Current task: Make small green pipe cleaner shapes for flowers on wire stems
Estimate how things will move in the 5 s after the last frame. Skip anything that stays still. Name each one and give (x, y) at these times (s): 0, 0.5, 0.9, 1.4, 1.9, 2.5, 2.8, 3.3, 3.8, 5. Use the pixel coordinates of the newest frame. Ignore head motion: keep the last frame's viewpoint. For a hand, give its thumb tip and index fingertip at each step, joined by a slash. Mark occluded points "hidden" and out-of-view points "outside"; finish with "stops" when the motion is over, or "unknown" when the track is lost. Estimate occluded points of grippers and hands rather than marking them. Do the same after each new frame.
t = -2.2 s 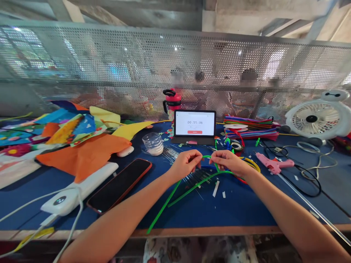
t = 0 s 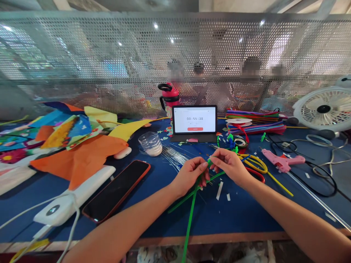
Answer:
green pipe cleaner: (194, 197) (196, 198) (214, 200) (197, 201) (195, 200) (198, 203) (198, 203) (197, 203) (195, 204) (184, 202)
left hand: (209, 162)/(207, 170) (211, 167)/(206, 169) (212, 166)/(207, 169) (213, 170)/(207, 173) (214, 172)/(208, 175) (215, 172)/(208, 175) (216, 172)/(209, 175) (214, 171)/(210, 174) stops
right hand: (210, 159)/(212, 162) (207, 163)/(214, 167) (213, 154)/(213, 166) (210, 158)/(216, 167) (210, 161)/(213, 168) (210, 160)/(216, 168) (210, 162)/(219, 169) (206, 166)/(211, 169) (208, 164)/(213, 174) (209, 166)/(215, 175)

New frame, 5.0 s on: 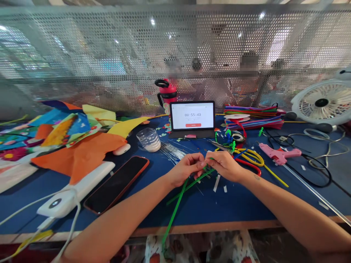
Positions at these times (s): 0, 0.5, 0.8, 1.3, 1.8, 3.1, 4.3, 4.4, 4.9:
green pipe cleaner: (182, 194) (176, 198) (206, 171) (187, 186) (174, 157) (218, 145) (171, 162) (177, 157) (219, 151)
left hand: (208, 163)/(202, 168) (203, 167)/(203, 172) (202, 174)/(203, 176) (207, 162)/(205, 167) (200, 172)/(201, 171) (221, 144)/(218, 152) (212, 161)/(210, 162) (212, 162)/(212, 160) (215, 157)/(212, 162)
right hand: (206, 160)/(211, 169) (202, 157)/(212, 167) (200, 159)/(210, 169) (207, 160)/(211, 167) (198, 160)/(207, 170) (221, 142)/(225, 153) (216, 150)/(224, 162) (215, 153)/(223, 163) (224, 144)/(222, 154)

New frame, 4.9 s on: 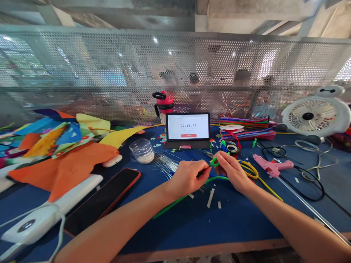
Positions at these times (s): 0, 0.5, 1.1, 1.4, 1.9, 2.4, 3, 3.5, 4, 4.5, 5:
green pipe cleaner: (213, 163) (205, 203) (188, 207) (188, 210) (187, 214) (188, 211) (190, 212) (193, 204) (195, 206) (195, 206) (192, 207)
left hand: (208, 169)/(205, 175) (220, 174)/(219, 179) (214, 170)/(210, 177) (216, 172)/(213, 179) (217, 176)/(214, 184) (213, 171)/(211, 179) (214, 175)/(210, 182) (210, 168)/(207, 175) (211, 169)/(208, 176) stops
right hand: (217, 156)/(216, 166) (219, 156)/(221, 167) (215, 158)/(216, 170) (214, 163)/(219, 173) (211, 167)/(217, 176) (214, 160)/(215, 170) (213, 166)/(217, 173) (211, 167)/(210, 162) (212, 169)/(214, 164) (212, 169)/(213, 163) (213, 169)/(212, 165)

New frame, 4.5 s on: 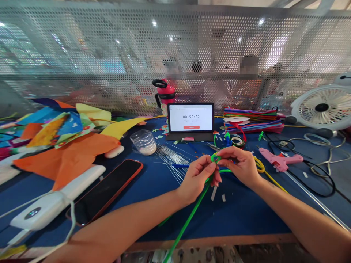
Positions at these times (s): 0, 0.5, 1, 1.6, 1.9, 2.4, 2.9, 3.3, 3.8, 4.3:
green pipe cleaner: (200, 200) (196, 201) (196, 202) (196, 200) (213, 200) (210, 200) stops
left hand: (217, 163)/(215, 170) (218, 164)/(215, 171) (217, 164)/(215, 171) (213, 157)/(214, 161) (212, 156)/(212, 160) (216, 160)/(213, 166) (218, 165)/(216, 171) (212, 156)/(211, 162) stops
right hand: (218, 162)/(218, 156) (218, 162)/(217, 158) (218, 162)/(217, 160) (215, 160)/(216, 161) (216, 156)/(217, 159) (218, 160)/(221, 162) (219, 167)/(223, 166) (218, 156)/(219, 159) (216, 158)/(215, 160) (216, 158)/(215, 160)

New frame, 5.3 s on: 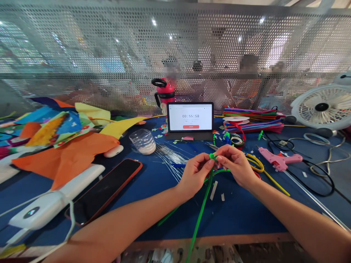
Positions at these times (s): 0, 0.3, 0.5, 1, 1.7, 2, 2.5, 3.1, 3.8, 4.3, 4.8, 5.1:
green pipe cleaner: (205, 199) (204, 199) (204, 199) (211, 195) (228, 164) (229, 163) (231, 166) (231, 166) (237, 184) (226, 166) stops
left hand: (215, 160)/(215, 166) (216, 162)/(216, 168) (217, 162)/(217, 169) (212, 156)/(212, 158) (211, 152)/(208, 154) (212, 154)/(211, 156) (214, 158)/(212, 162) (214, 159)/(212, 161) (208, 151)/(208, 157) (212, 157)/(210, 157) (213, 160)/(210, 160) (212, 156)/(210, 158)
right hand: (217, 157)/(216, 157) (216, 157)/(216, 158) (216, 157)/(216, 159) (218, 152)/(215, 157) (214, 160)/(214, 157) (216, 157)/(214, 157) (219, 160)/(216, 163) (218, 160)/(216, 162) (214, 160)/(215, 161) (217, 163)/(216, 165) (217, 160)/(216, 158) (217, 160)/(216, 157)

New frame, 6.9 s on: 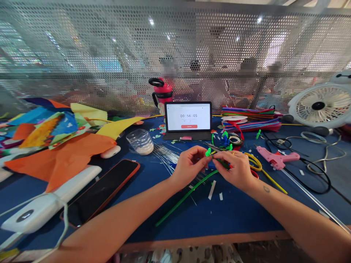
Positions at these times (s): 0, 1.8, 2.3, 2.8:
green pipe cleaner: (226, 165) (210, 142) (209, 139) (200, 124)
scissors with red and yellow handles: (253, 162) (236, 157) (268, 141) (281, 119)
left hand: (212, 158)/(209, 157) (194, 141)/(191, 145) (192, 140)/(189, 144) (183, 130)/(181, 134)
right hand: (215, 160)/(213, 160) (247, 168)/(243, 157) (274, 133)/(283, 131) (285, 122)/(274, 132)

